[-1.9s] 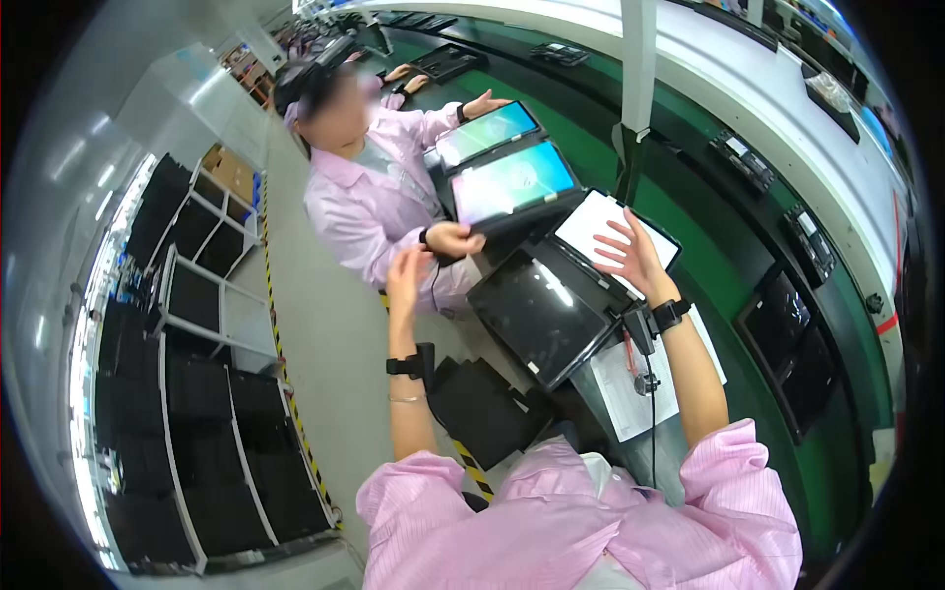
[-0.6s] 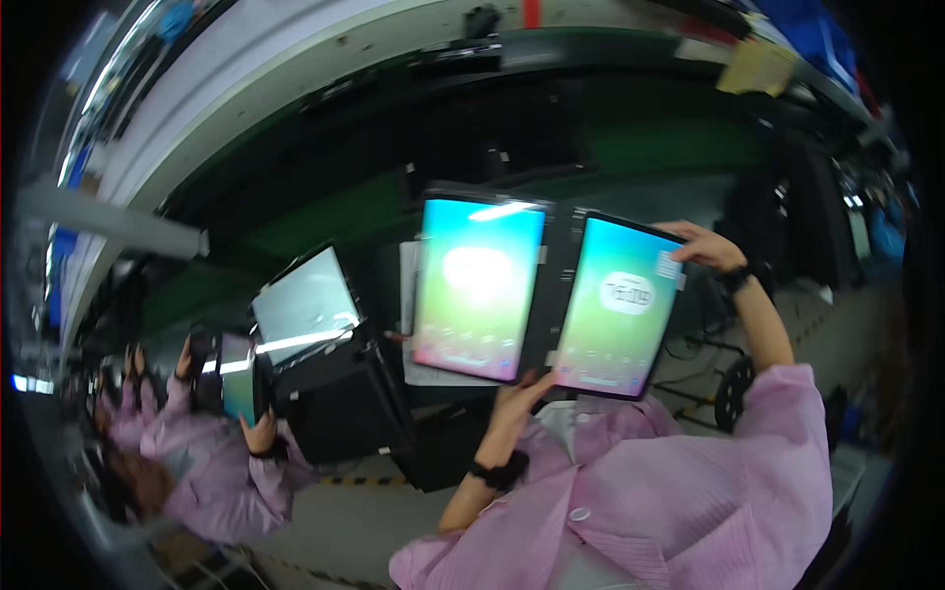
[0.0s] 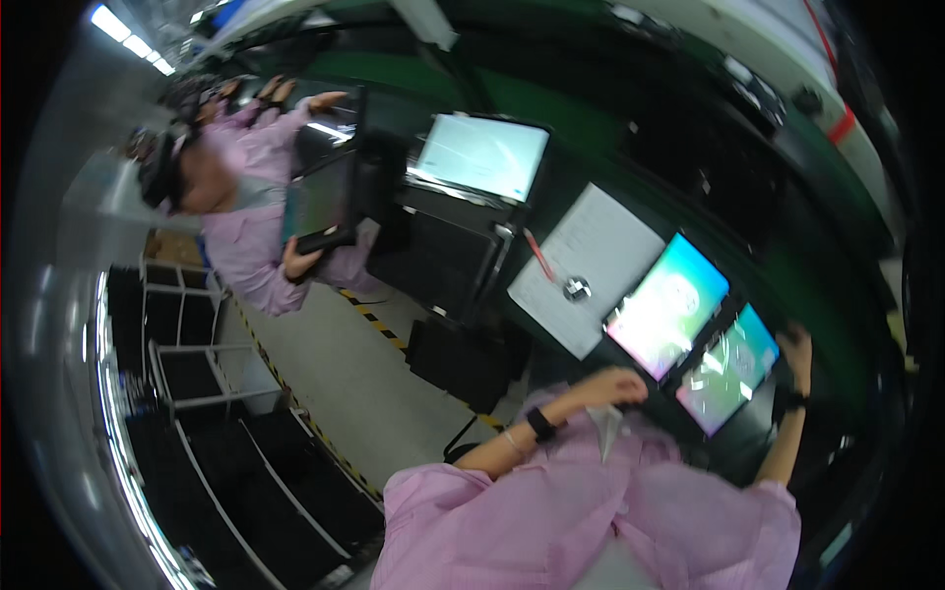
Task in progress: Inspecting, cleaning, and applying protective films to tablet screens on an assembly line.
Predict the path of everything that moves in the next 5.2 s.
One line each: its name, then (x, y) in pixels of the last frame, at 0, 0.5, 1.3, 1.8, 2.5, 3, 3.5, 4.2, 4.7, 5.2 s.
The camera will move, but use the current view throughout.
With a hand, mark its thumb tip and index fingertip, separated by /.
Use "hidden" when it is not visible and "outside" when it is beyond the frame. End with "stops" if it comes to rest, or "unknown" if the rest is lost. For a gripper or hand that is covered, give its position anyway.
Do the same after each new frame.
Acer tablet: hidden (886, 360) (886, 360) (886, 360) (886, 360) (886, 360) (858, 362) (858, 349) (590, 274) (456, 162)
left hand: (641, 395)/(644, 394) (633, 320)/(624, 283) (712, 287)/(707, 248) (719, 289)/(715, 250) (710, 286)/(710, 249) (716, 286)/(717, 251) (716, 296)/(715, 261) (751, 319)/(746, 316) (566, 254)/(577, 250) (428, 177)/(438, 174)
right hand: (781, 337)/(790, 324) (679, 337)/(696, 328) (750, 381)/(762, 378) (759, 368)/(765, 368) (755, 363)/(770, 355) (835, 352)/(829, 352) (832, 334)/(840, 342) (854, 388)/(862, 366) (700, 340)/(692, 304) (679, 328)/(705, 323)

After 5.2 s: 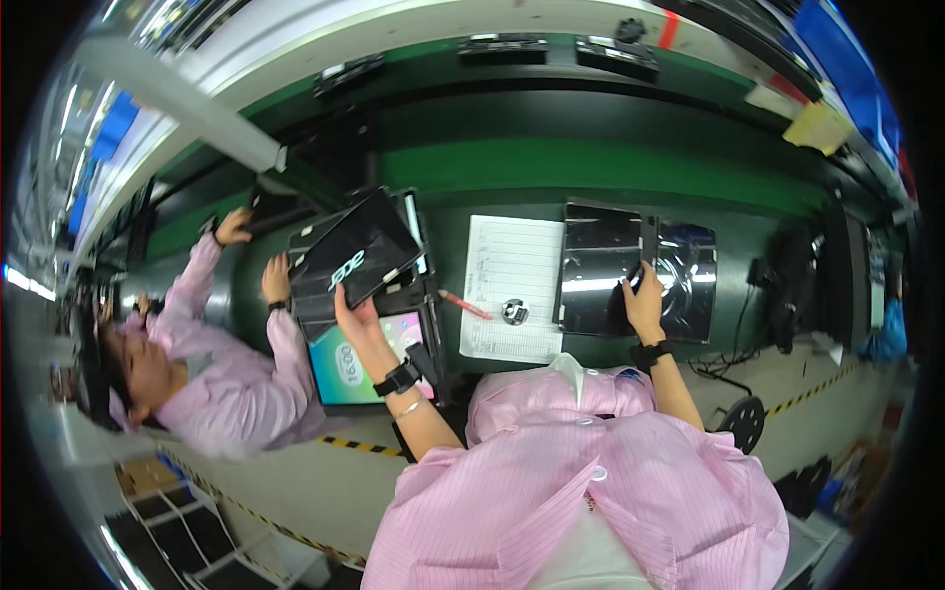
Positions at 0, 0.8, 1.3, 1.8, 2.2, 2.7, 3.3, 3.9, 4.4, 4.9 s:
grey tablet with clear protective film: (601, 270) (607, 272) (588, 278) (577, 290) (551, 308) (568, 280) (584, 311) (589, 304) (608, 336) (607, 367)
left hand: (336, 285)/(342, 277) (386, 284)/(402, 290) (500, 320)/(510, 318) (541, 416)/(551, 353) (518, 411)/(481, 336) (505, 381)/(458, 336) (521, 459)/(501, 381) (545, 452)/(501, 383) (473, 434)/(489, 365) (482, 428)/(491, 409)
right hand: (627, 281)/(646, 263) (616, 278)/(650, 267) (607, 282)/(607, 284) (613, 286)/(608, 277) (588, 369)/(593, 349) (688, 287)/(666, 244) (645, 276)/(630, 266) (649, 263)/(641, 249) (692, 335)/(697, 294) (665, 386)/(661, 361)

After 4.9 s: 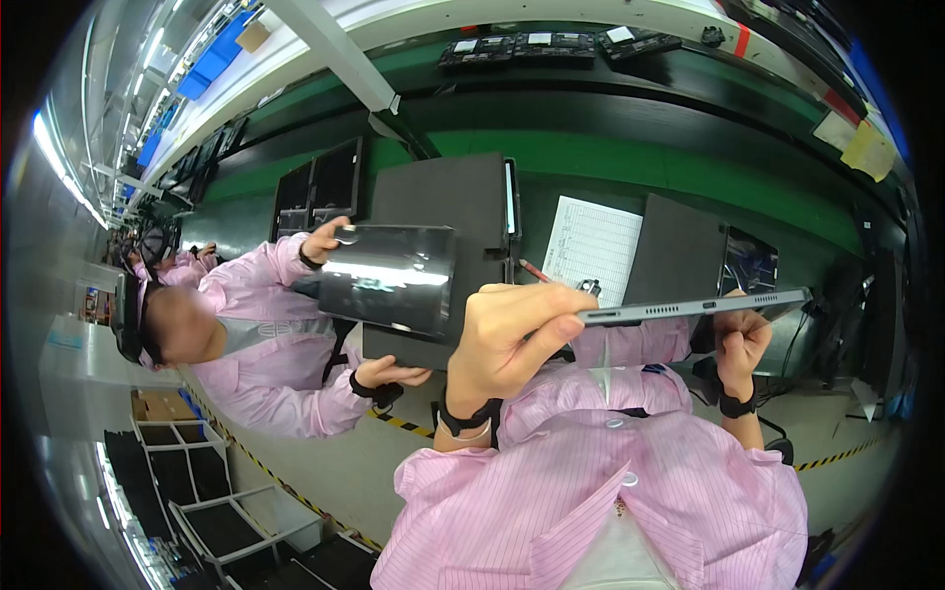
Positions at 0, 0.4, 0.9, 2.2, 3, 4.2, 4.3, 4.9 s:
grey tablet with clear protective film: (679, 314) (717, 335) (740, 349) (628, 256) (611, 220) (611, 277) (617, 277) (537, 331)
left hand: (577, 316)/(586, 302) (675, 430)/(655, 408) (616, 281)/(617, 322) (583, 235)/(628, 266) (476, 210)/(456, 192) (462, 100)/(506, 162) (467, 96)/(511, 161) (367, 148)/(449, 191)
right hand: (729, 343)/(724, 329) (721, 272)/(711, 266) (723, 218)/(727, 295) (687, 164)/(659, 203) (758, 200)/(741, 174) (656, 196)/(654, 203) (659, 191)/(657, 200) (668, 152)/(661, 161)

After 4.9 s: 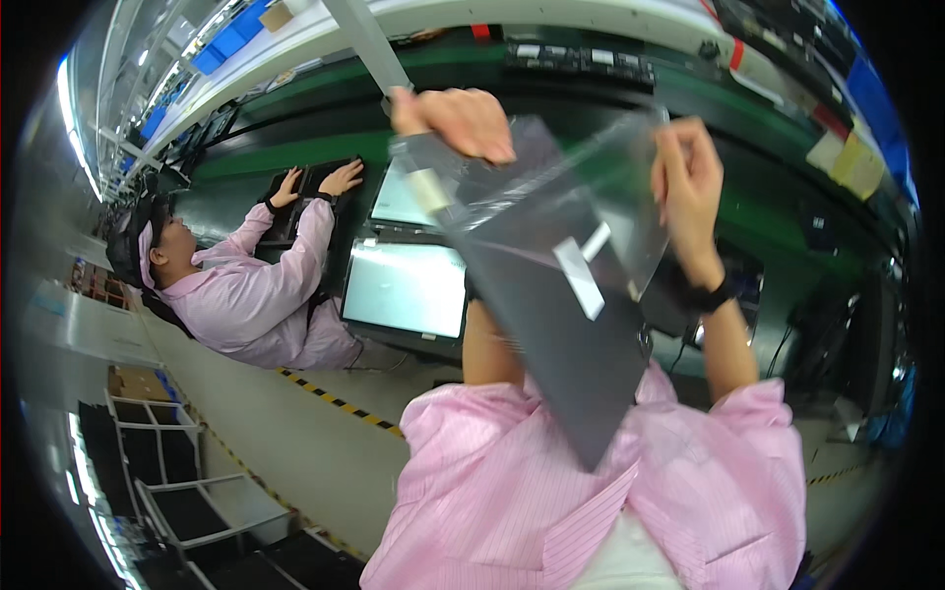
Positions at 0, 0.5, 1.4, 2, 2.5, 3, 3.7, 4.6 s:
grey tablet with clear protective film: (543, 280) (495, 299) (522, 243) (516, 230) (521, 248) (629, 269) (646, 257) (673, 258)
Acer tablet: (820, 226) (820, 226) (820, 226) (820, 226) (820, 226) (820, 226) (820, 226) (765, 198)
left hand: (410, 92)/(477, 137) (336, 164)/(363, 154) (371, 146)/(408, 156) (374, 164)/(413, 169) (369, 185)/(410, 185) (448, 251)/(473, 238) (589, 305)/(585, 279) (885, 184)/(882, 177)
right hand: (668, 134)/(661, 144) (583, 58)/(599, 76) (713, 294)/(700, 282) (645, 318)/(657, 287) (641, 322)/(656, 274) (739, 235)/(721, 245) (701, 253)/(695, 248) (778, 216)/(788, 213)

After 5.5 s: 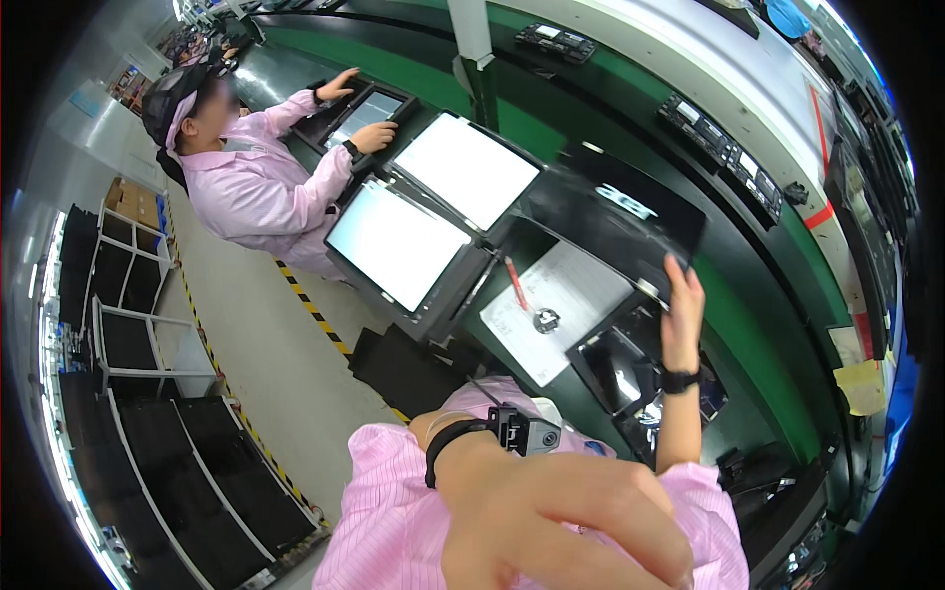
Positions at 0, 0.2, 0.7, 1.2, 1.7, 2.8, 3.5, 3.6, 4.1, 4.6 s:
grey tablet with clear protective film: (682, 406) (682, 406) (682, 406) (670, 414) (703, 426) (693, 374) (720, 363) (718, 361) (715, 373) (710, 380)
Acer tablet: (617, 211) (501, 169) (480, 163) stops
left hand: outside (378, 589)/outside (286, 370)/(353, 377) (613, 391)/(609, 393) (665, 384)/(672, 379) (699, 416)/(713, 362) (677, 409)/(715, 332) (672, 415)/(713, 336) (619, 445)/(675, 350) (623, 448)/(679, 355)
right hand: (672, 260)/(670, 255) (564, 203)/(565, 200) (527, 203)/(537, 229) (670, 427)/(691, 439) (705, 443)/(706, 438) (690, 412)/(706, 399) (748, 368)/(746, 363) (746, 367)/(742, 363) (747, 377)/(738, 361) (742, 379)/(734, 365)

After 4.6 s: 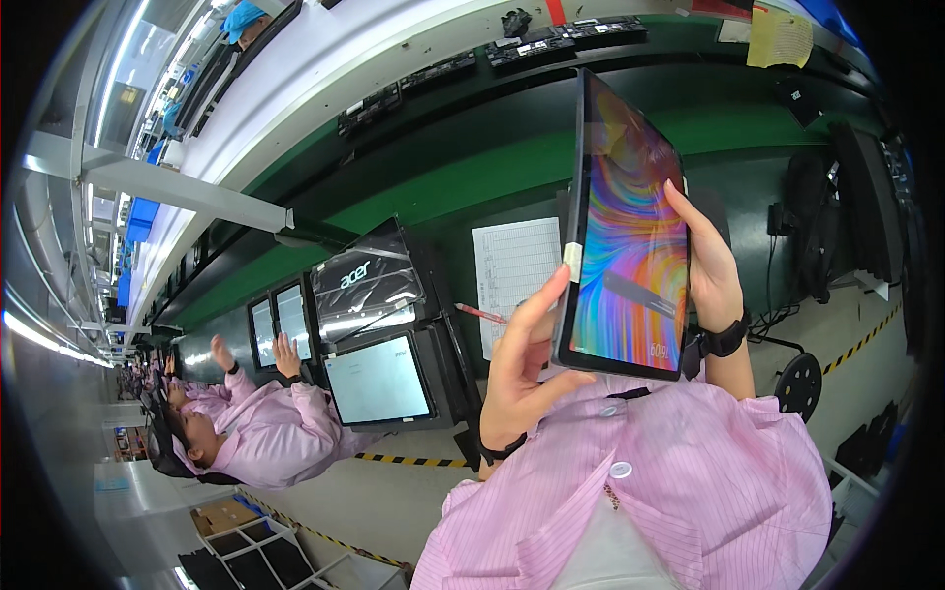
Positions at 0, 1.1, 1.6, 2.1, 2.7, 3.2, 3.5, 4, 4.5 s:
grey tablet with clear protective film: (628, 236) (661, 269) (757, 319) (748, 310) (722, 281) (791, 261) (780, 283) (718, 220) (571, 251)
left hand: (595, 383)/(549, 274) (564, 300)/(578, 291) (609, 273)/(613, 312) (583, 247)/(586, 283) (583, 174)/(588, 217) (652, 296)/(663, 292) (626, 240)/(621, 186) (479, 230)/(444, 225) (316, 272)/(380, 261)
right hand: (669, 188)/(650, 186) (693, 249)/(691, 222) (726, 178)/(717, 250) (727, 181)/(719, 209) (700, 129)/(713, 181) (692, 135)/(671, 175) (669, 145)/(645, 188) (692, 179)/(702, 132) (655, 244)/(648, 230)

